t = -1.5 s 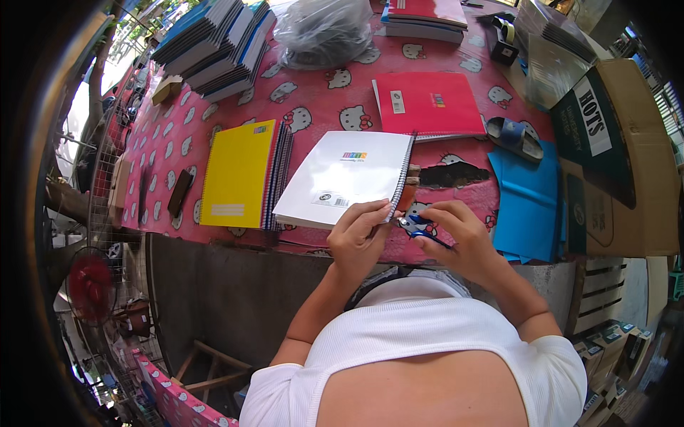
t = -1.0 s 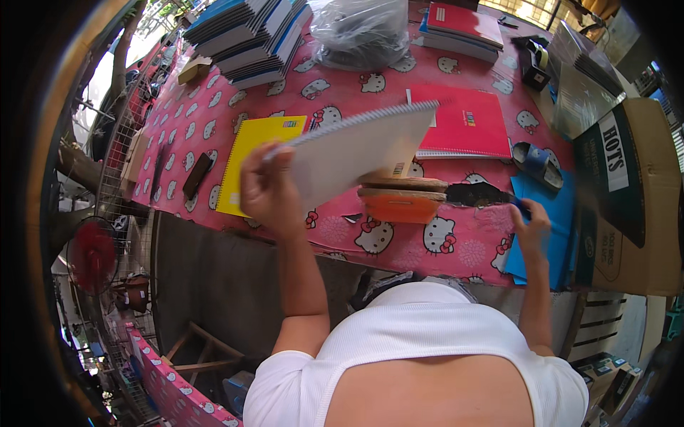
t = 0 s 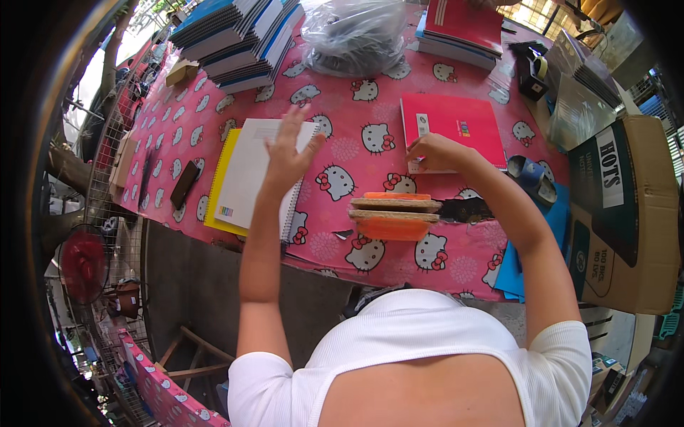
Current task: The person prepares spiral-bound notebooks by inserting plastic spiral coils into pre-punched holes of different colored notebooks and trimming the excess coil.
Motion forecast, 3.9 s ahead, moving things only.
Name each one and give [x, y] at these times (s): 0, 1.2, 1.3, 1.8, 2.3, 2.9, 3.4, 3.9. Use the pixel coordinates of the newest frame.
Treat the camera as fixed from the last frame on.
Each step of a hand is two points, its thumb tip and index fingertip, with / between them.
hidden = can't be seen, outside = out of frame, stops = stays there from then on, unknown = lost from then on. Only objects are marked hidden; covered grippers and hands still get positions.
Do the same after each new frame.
pink-red notebook: [453, 130] [374, 200] [370, 224] [370, 229] [375, 228] [379, 231] [418, 252] [432, 220]
left hand: [323, 137]/[310, 107] [283, 214]/[283, 198] [304, 226]/[302, 214] [317, 227]/[317, 221] [316, 218]/[321, 210] [327, 207]/[329, 192] [362, 261]/[356, 243] [346, 208]/[333, 198]
right hand: [419, 166]/[410, 161] [451, 164]/[446, 151] [451, 161]/[446, 154] [452, 154]/[454, 152] [463, 139]/[463, 135] [365, 176]/[352, 159] [466, 261]/[471, 234] [466, 210]/[480, 196]

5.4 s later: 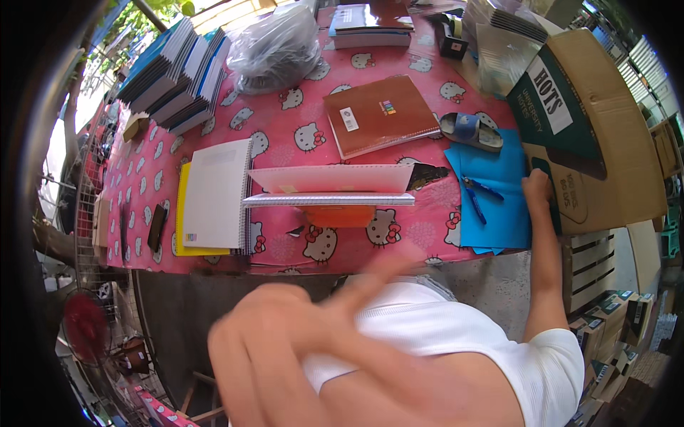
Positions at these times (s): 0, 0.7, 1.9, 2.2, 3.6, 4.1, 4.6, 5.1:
pink-red notebook: [330, 190] [325, 182] [323, 184] [323, 186] [342, 188] [346, 191] [350, 193] [344, 191]
blue slide sandal: [470, 131] [470, 131] [470, 131] [470, 131] [412, 158] [438, 150] [376, 153] [336, 145]
orange wooden notebook holder: [339, 216] [339, 216] [339, 216] [339, 216] [359, 220] [350, 219] [343, 218] [336, 212]
left hand: [383, 270]/[389, 200] [395, 169]/[393, 159] [401, 179]/[391, 164] [390, 179]/[384, 169] [376, 196]/[365, 184] [379, 194]/[364, 180] [338, 191]/[321, 176] [303, 178]/[284, 160]
right hand: [533, 180]/[533, 175] [429, 175]/[427, 158] [423, 181]/[414, 159] [426, 174]/[422, 153] [433, 168]/[422, 143] [430, 184]/[416, 150] [400, 172]/[377, 146] [364, 157]/[346, 140]

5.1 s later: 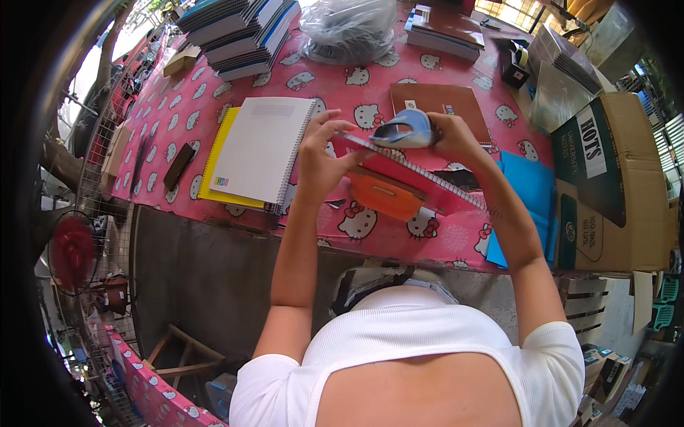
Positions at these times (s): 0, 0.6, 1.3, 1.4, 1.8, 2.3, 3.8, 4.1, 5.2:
blue-handled cutting pliers: [514, 215] [514, 215] [514, 215] [516, 209] [497, 207] [454, 222] [449, 233] stops
pink-red notebook: [398, 176] [392, 177] [367, 140] [364, 147] [367, 175] [370, 170] [246, 154] stops
blue slide sandal: [405, 130] [381, 120] [515, 161] stops
black spiral coil: [438, 181] [438, 181] [412, 136] [435, 152] [422, 184] [424, 182] [276, 158] stops
left hand: [364, 153]/[350, 130] [333, 146]/[329, 128] [351, 238]/[349, 233] [406, 220]/[413, 213] [416, 221]/[409, 210] [402, 209]/[406, 201] [191, 197]/[180, 206] [240, 152]/[214, 145] [395, 147]/[368, 109]
right hand: [424, 149]/[412, 129] [394, 147]/[376, 121] [489, 240]/[504, 218] [491, 234]/[505, 217] [479, 227]/[481, 207] [447, 229]/[427, 234] [313, 122]/[308, 110] [413, 154]/[399, 147] [425, 92]/[411, 71]

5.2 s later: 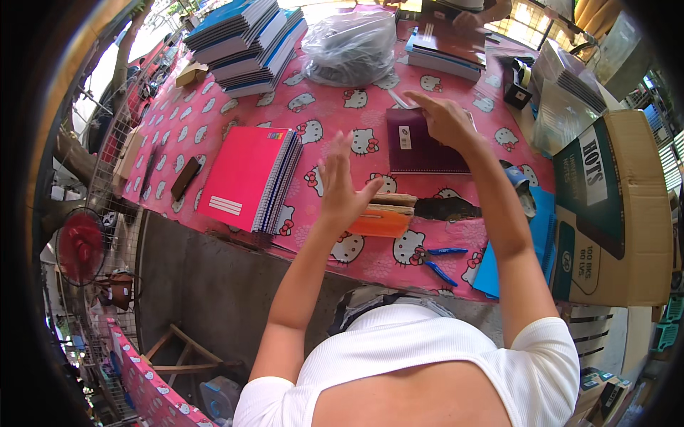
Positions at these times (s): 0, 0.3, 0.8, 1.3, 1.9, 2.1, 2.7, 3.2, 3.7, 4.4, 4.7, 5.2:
brown notebook: [418, 135] [407, 134] [380, 187] [358, 187] [361, 188] [358, 187] [357, 190] [355, 193] [355, 194] [356, 194] [366, 197] [372, 200]
blue slide sandal: [520, 187] [520, 187] [520, 187] [520, 187] [520, 187] [520, 187] [520, 187] [520, 187] [520, 187] [441, 188] [481, 161] [418, 163]
black spiral coil: hidden hidden hidden hidden hidden hidden [450, 205] [502, 227] [511, 235] [445, 207] stops
left hand: [382, 175]/[356, 137] [351, 144]/[348, 133] [333, 179]/[306, 138] [426, 209]/[432, 186] [429, 202]/[427, 190] [427, 205]/[427, 190] [425, 209]/[422, 196] [416, 206]/[415, 194] [413, 211]/[413, 199] [419, 215]/[403, 204] [418, 209]/[397, 174] [362, 193]/[348, 173]
right hand: [420, 117]/[406, 95] [459, 147]/[480, 115] [423, 212]/[422, 207] [549, 223]/[552, 219] [460, 212]/[464, 194] [446, 243]/[458, 188] [450, 218]/[447, 206] [451, 214]/[453, 197] [446, 214]/[442, 199] [463, 199]/[457, 171] [452, 193]/[442, 165] [424, 183]/[404, 150]

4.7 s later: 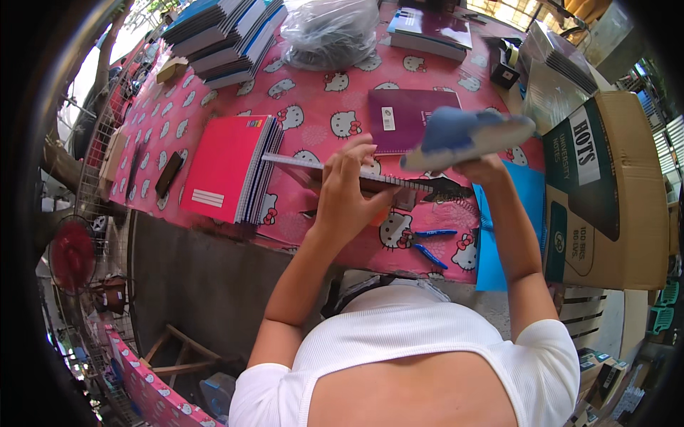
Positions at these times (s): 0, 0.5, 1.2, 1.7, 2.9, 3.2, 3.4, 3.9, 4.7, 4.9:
blue-handled cutting pliers: [427, 242] [427, 242] [427, 242] [427, 242] [391, 246] [384, 259] [428, 244] stops
brown notebook: [347, 179] [352, 182] [336, 178] [340, 180] [324, 190] [324, 188] [319, 191] [205, 132] [227, 164] [227, 164]
blue slide sandal: [466, 138] [401, 141] [334, 132] [334, 132] [506, 166] stops
black spiral coil: [433, 189] [433, 189] [433, 189] [433, 189] [383, 193] [383, 195] [383, 195] [329, 182] [257, 167] [257, 167]
orange wooden notebook holder: hidden [360, 205] [358, 200] [361, 202] hidden hidden hidden [369, 193] stops
left hand: [402, 188]/[377, 153] [343, 175]/[327, 156] [305, 161]/[280, 142] [285, 164]/[275, 146] [362, 233]/[360, 223] [358, 234]/[356, 229] [360, 233]/[355, 226] [163, 208]/[160, 196] [158, 205]/[165, 210] [144, 180]/[148, 171]
right hand: [437, 172]/[425, 143] [407, 162]/[384, 129] [358, 150]/[337, 124] [360, 138]/[349, 125] [389, 256]/[395, 231] [390, 252]/[381, 258] [423, 252]/[425, 233] [290, 47]/[281, 24] [296, 136]/[281, 113] [389, 153]/[375, 146]

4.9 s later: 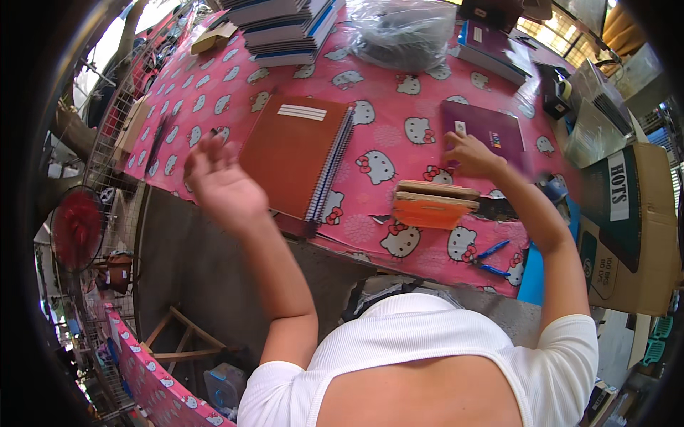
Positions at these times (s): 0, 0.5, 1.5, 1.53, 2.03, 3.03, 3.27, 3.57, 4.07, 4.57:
purple notebook: [486, 137] [486, 137] [500, 140] [501, 141] [507, 140] [529, 137] [540, 138] [607, 117] [567, 184] [567, 184]
orange notebook: hidden hidden hidden hidden [453, 158] [471, 139] [478, 122] [471, 81] [492, 96] [524, 137]
left hand: [193, 159]/[199, 147] [439, 107]/[435, 117] [441, 125]/[440, 131] [442, 125]/[442, 131] [444, 131]/[448, 128] [459, 113]/[463, 118] [477, 125]/[475, 117] [441, 76]/[428, 52] [345, 95]/[339, 62] [369, 134]/[383, 105]
right hand: [455, 168]/[443, 159] [460, 160]/[447, 153] [452, 166]/[448, 157] [453, 167]/[449, 157] [460, 160]/[454, 149] [481, 143]/[479, 129] [488, 135]/[489, 118] [561, 82]/[568, 68] [475, 161]/[485, 124] [484, 221]/[516, 177]

